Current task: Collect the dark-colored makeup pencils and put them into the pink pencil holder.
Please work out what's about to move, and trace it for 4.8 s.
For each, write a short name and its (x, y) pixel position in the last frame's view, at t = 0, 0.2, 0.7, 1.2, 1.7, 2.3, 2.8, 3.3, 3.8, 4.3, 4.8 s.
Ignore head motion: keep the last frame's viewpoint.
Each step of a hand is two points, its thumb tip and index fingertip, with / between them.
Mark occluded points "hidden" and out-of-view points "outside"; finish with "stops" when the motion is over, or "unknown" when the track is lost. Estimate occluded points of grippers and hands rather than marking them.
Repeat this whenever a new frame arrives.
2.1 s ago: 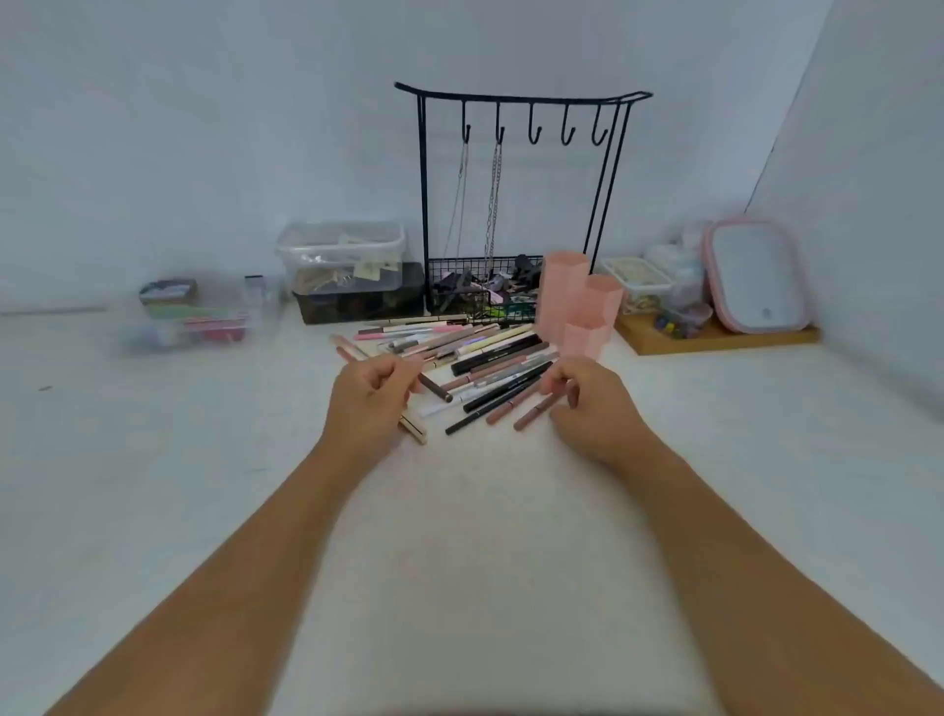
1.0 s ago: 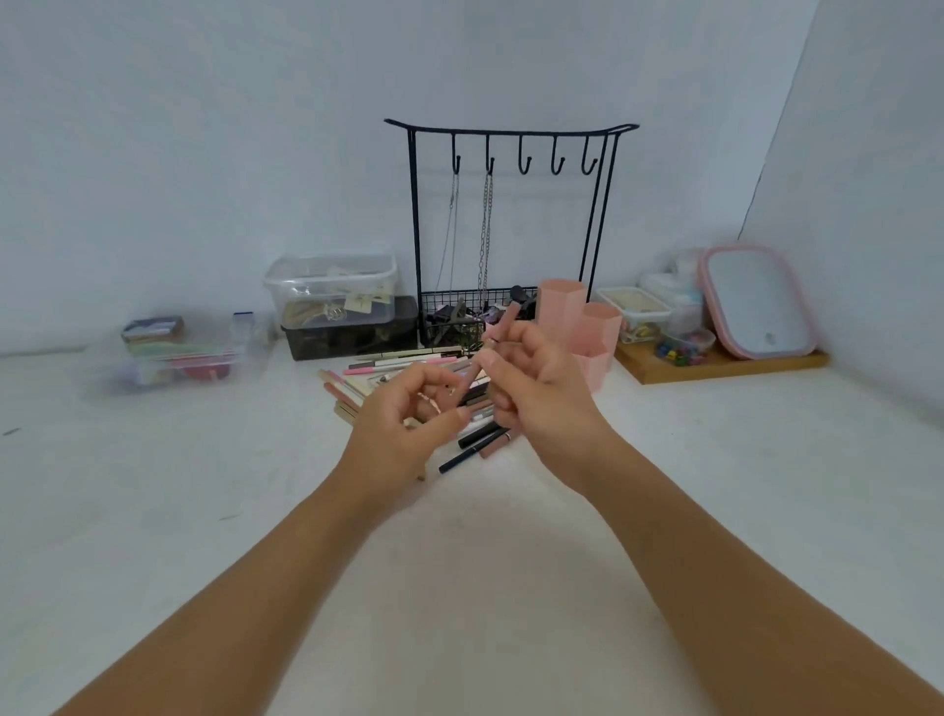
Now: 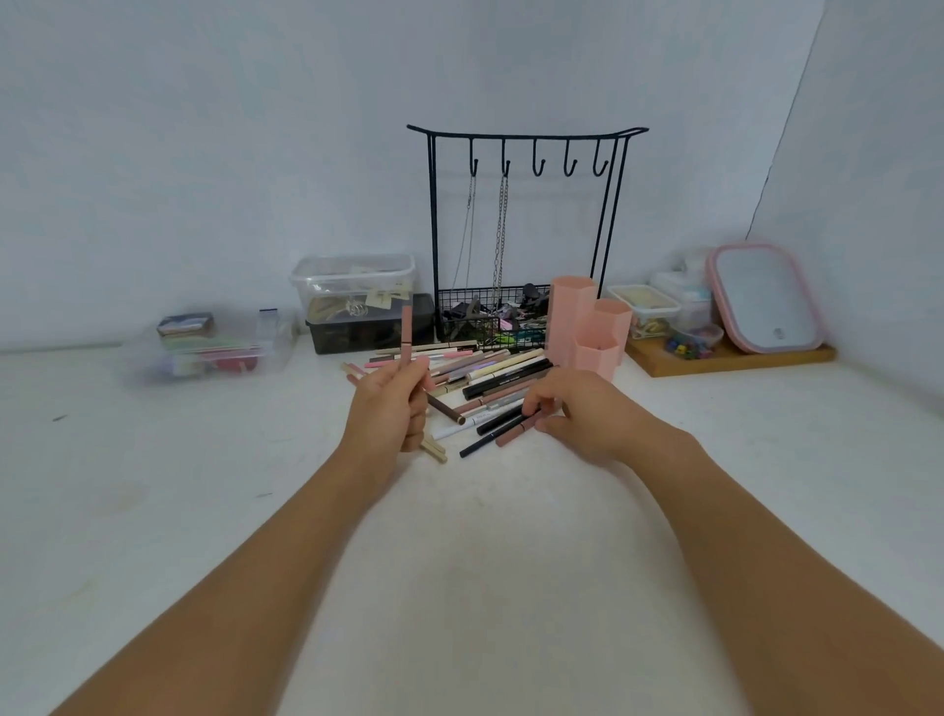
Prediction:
bunch of dark makeup pencils: (406, 357) (414, 356) (431, 359) (469, 372) (412, 359) (413, 359) (436, 360) (398, 351) (393, 354) (418, 355) (359, 341)
left hand: (424, 361)/(426, 389) (428, 363)/(434, 390) (470, 385)/(461, 384) (489, 384)/(486, 409) (427, 362)/(437, 368) (437, 366)/(438, 374) (469, 366)/(469, 370) (421, 349)/(424, 369) (423, 346)/(411, 388) (475, 356)/(469, 369) (394, 347)/(397, 367)
right hand: (537, 426)/(523, 416) (532, 423)/(524, 422) (508, 360)/(500, 350) (477, 371)/(472, 368) (541, 414)/(529, 407) (548, 407)/(544, 410) (460, 403)/(451, 394) (530, 409)/(518, 397) (524, 392)/(516, 391) (473, 373)/(459, 357) (484, 385)/(486, 377)

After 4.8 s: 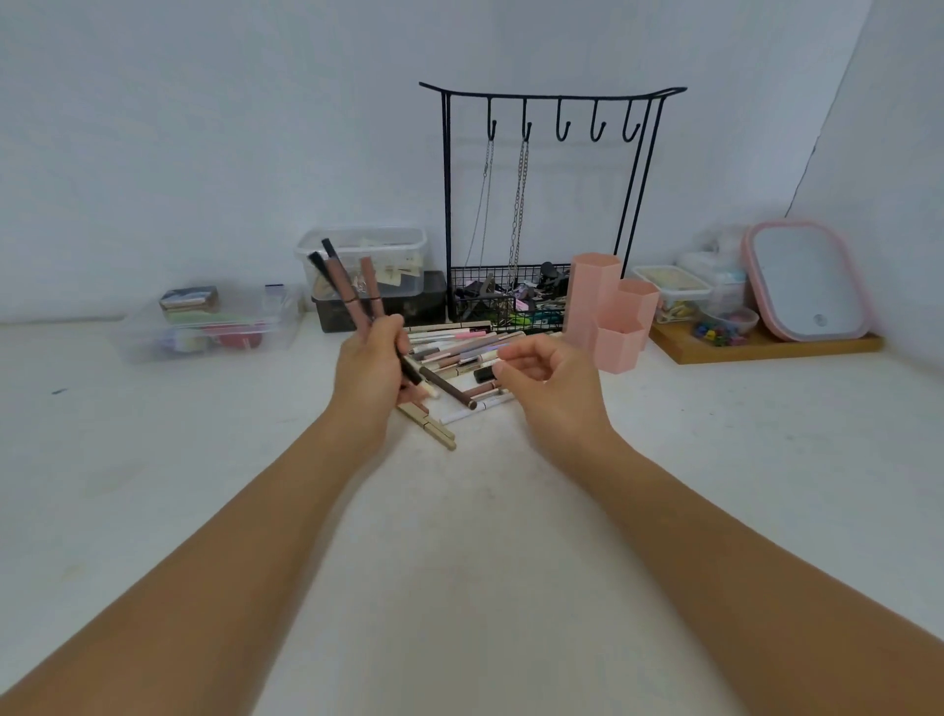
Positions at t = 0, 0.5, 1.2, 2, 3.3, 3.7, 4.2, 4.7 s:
bunch of dark makeup pencils: (363, 317) (345, 331) (393, 331) (380, 328) (445, 346) (396, 333) (398, 332) (422, 339)
left hand: (401, 324)/(403, 346) (384, 336)/(374, 358) (456, 324)/(433, 353) (425, 324)/(405, 358) (488, 379)/(482, 387) (440, 351)/(426, 354) (436, 325)/(416, 360) (477, 342)/(460, 366)
right hand: (496, 367)/(499, 359) (451, 397)/(468, 398) (451, 375)/(439, 385) (520, 394)/(518, 388) (455, 365)/(455, 365) (566, 373)/(554, 350) (545, 378)/(538, 382) (482, 345)/(472, 346)

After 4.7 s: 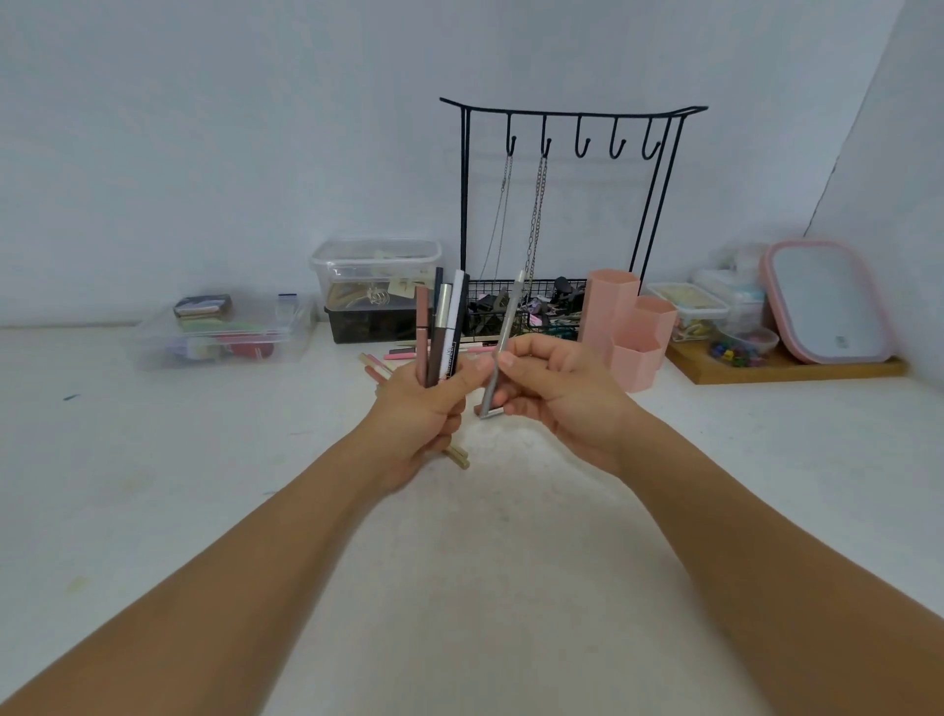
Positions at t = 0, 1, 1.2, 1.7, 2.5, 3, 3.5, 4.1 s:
bunch of dark makeup pencils: (438, 354) (404, 346) (410, 351) (428, 353) (414, 347) (396, 340) (444, 352) (449, 350)
left hand: (494, 359)/(476, 383) (450, 340)/(422, 376) (450, 351)/(438, 380) (498, 369)/(465, 378) (458, 347)/(448, 358) (442, 338)/(415, 376) (499, 370)/(476, 394) (492, 371)/(476, 396)
right hand: (499, 361)/(488, 362) (551, 396)/(544, 390) (549, 395)/(541, 393) (519, 344)/(513, 346) (544, 396)/(535, 379) (540, 393)/(536, 398) (496, 352)/(493, 346) (494, 360)/(485, 358)

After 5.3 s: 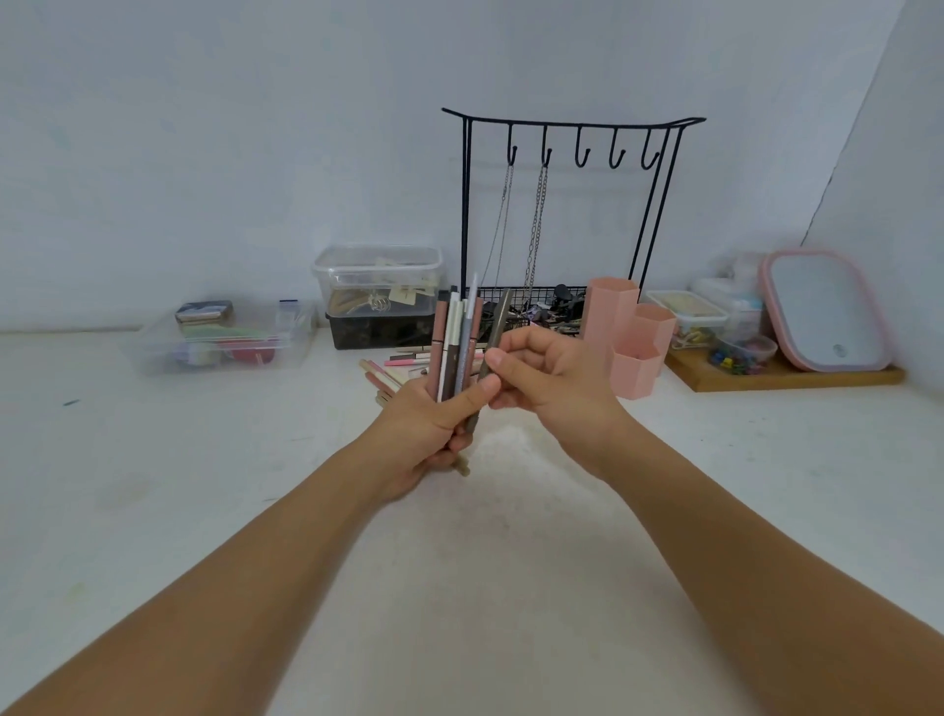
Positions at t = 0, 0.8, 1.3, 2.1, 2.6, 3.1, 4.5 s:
bunch of dark makeup pencils: (456, 369) (426, 356) (433, 359) (462, 374) (421, 353) (426, 354) (542, 360)
left hand: (502, 382)/(485, 398) (477, 359)/(468, 386) (483, 365)/(462, 386) (516, 414)/(489, 410) (476, 374)/(437, 387) (478, 361)/(446, 383) (546, 433)/(535, 381)
right hand: (492, 359)/(491, 360) (549, 397)/(543, 367) (540, 395)/(539, 394) (479, 366)/(484, 360) (533, 400)/(523, 370) (524, 401)/(520, 403) (514, 325)/(513, 347)

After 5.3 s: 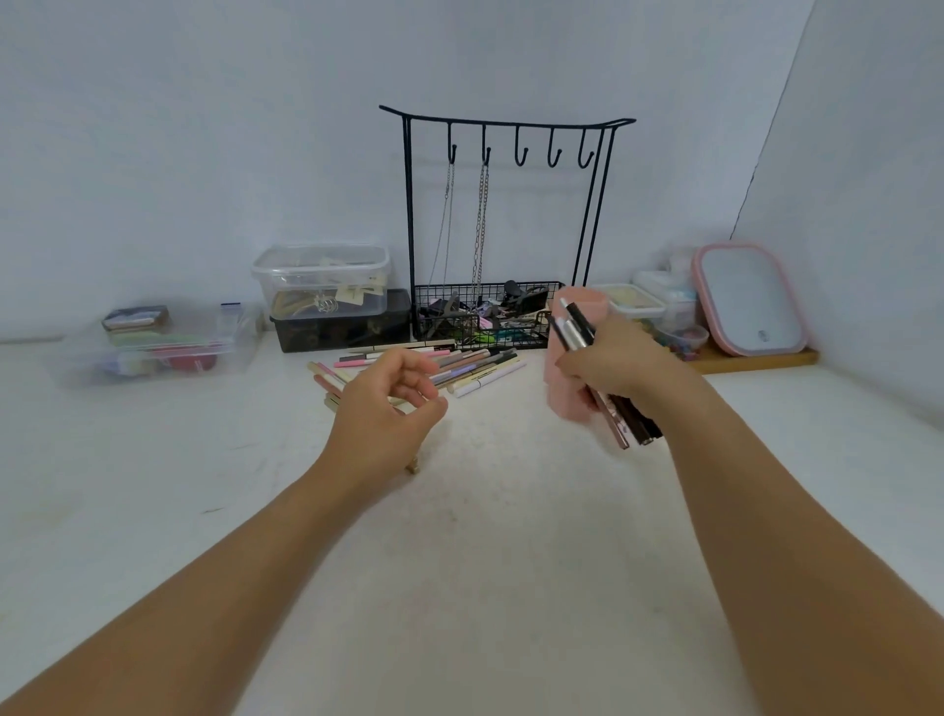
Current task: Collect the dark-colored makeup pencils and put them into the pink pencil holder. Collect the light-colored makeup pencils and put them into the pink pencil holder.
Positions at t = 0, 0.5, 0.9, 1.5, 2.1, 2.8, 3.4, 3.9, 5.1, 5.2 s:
pink hexagonal pencil holder: (580, 357) (593, 379) (593, 379) (561, 367) (551, 347) stops
bunch of dark makeup pencils: (608, 373) (681, 302) (653, 313) (600, 324) (594, 303) stops
bunch of light makeup pencils: (488, 378) (488, 378) (488, 378) (488, 378) (488, 378) (436, 359) (389, 342) (322, 338) (389, 353) (386, 358)
left hand: (440, 400)/(438, 372) (444, 404)/(445, 384) (446, 405)/(447, 384) (444, 403)/(446, 384) (431, 397)/(431, 379) (366, 370)/(365, 362) (407, 351)/(410, 351) (328, 331)/(344, 369) (385, 346)/(414, 359) (392, 343)/(411, 367)
right hand: (570, 368)/(571, 359) (653, 276)/(670, 275) (628, 292)/(639, 303) (558, 367)/(595, 339) (611, 326)/(655, 288) (475, 393)/(456, 378) (400, 317)/(394, 311) (482, 370)/(463, 373) (403, 317)/(401, 319) (398, 326)/(399, 326)

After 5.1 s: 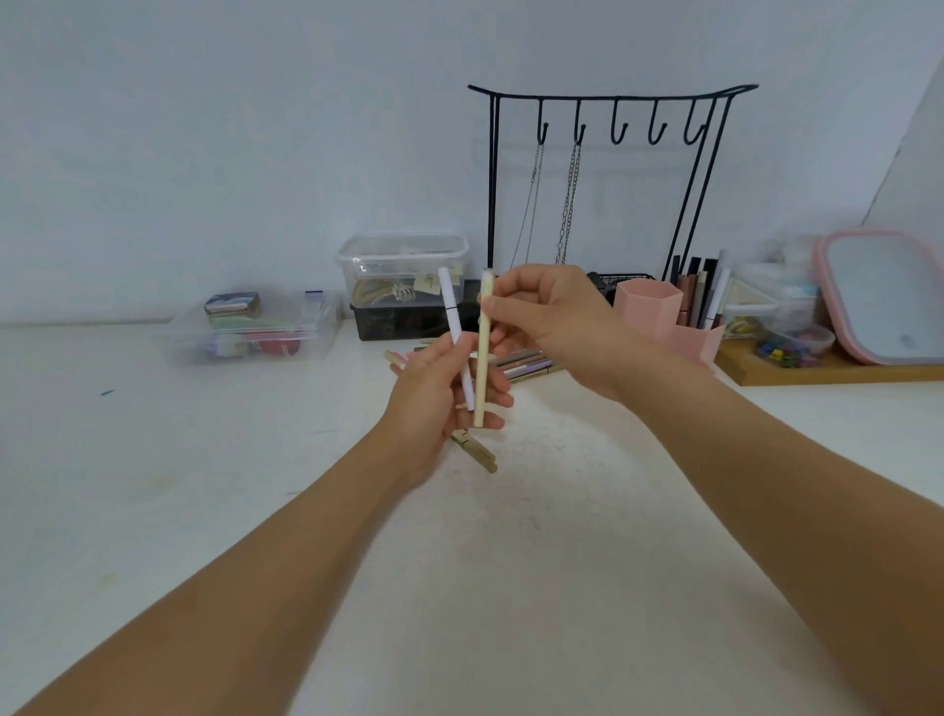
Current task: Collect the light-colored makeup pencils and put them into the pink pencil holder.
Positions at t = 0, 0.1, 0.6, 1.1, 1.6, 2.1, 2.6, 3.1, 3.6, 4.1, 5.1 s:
bunch of light makeup pencils: (470, 344) (467, 349) (409, 331) (415, 340) (415, 341) (453, 343) (371, 334) (380, 336) (388, 335) (380, 331) (351, 333)
left hand: (466, 337)/(496, 352) (474, 334)/(493, 360) (432, 315)/(432, 360) (450, 338)/(431, 375) (457, 347)/(444, 372) (483, 368)/(472, 379) (404, 338)/(400, 363) (410, 340)/(413, 365) (417, 341)/(424, 363) (431, 314)/(431, 346) (378, 321)/(386, 350)
right hand: (487, 306)/(484, 309) (481, 316)/(481, 316) (541, 379)/(521, 366) (537, 380)/(534, 388) (527, 376)/(522, 382) (464, 320)/(463, 295) (469, 401)/(480, 401) (493, 393)/(499, 410) (468, 390)/(469, 397) (485, 333)/(488, 326) (449, 408)/(447, 398)

